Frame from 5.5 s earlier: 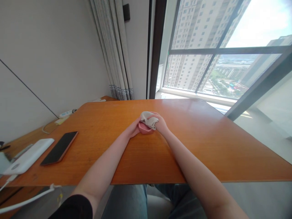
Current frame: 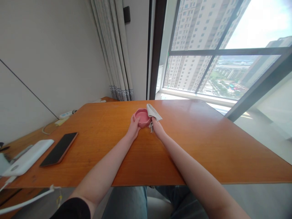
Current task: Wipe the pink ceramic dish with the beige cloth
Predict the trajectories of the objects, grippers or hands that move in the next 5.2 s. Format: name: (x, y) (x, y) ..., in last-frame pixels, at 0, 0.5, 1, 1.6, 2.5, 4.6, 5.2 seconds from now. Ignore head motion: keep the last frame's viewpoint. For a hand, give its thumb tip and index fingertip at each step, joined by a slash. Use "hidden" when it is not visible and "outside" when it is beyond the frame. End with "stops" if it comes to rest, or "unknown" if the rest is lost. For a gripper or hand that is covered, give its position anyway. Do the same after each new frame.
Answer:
pink ceramic dish: hidden (144, 121) (145, 120) (148, 124) (145, 120) (184, 118) (185, 118)
beige cloth: hidden hidden hidden (157, 115) (157, 121) (145, 128) (147, 129)

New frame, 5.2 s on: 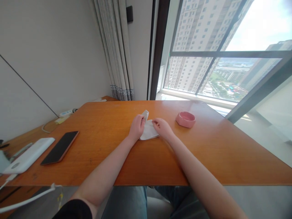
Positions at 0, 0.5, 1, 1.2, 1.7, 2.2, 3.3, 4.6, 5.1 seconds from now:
beige cloth: (148, 128) (148, 122) (150, 125) (148, 130) (148, 129) (151, 128) (142, 121) (145, 124) (155, 129)
left hand: (145, 120)/(146, 120) (130, 116)/(127, 111) (144, 123)/(143, 121) (135, 123)/(132, 121) (133, 122)/(133, 124) (146, 125)/(147, 119) (126, 117)/(121, 115) (146, 121)/(148, 117) (149, 127)/(150, 122)
right hand: (155, 123)/(152, 123) (158, 125)/(158, 122) (161, 128)/(159, 125) (164, 124)/(163, 124) (169, 124)/(168, 122) (154, 124)/(154, 117) (154, 123)/(155, 119) (158, 123)/(153, 121) (148, 126)/(147, 121)

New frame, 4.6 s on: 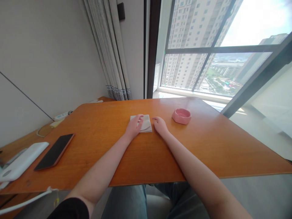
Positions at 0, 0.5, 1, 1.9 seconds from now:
beige cloth: (141, 123) (152, 128) (189, 139) (198, 141)
left hand: (142, 120)/(144, 116) (146, 126)/(148, 121) (144, 128)/(145, 123) (144, 127)/(145, 123)
right hand: (155, 122)/(151, 119) (145, 125)/(145, 120) (189, 141)/(177, 132) (146, 127)/(144, 122)

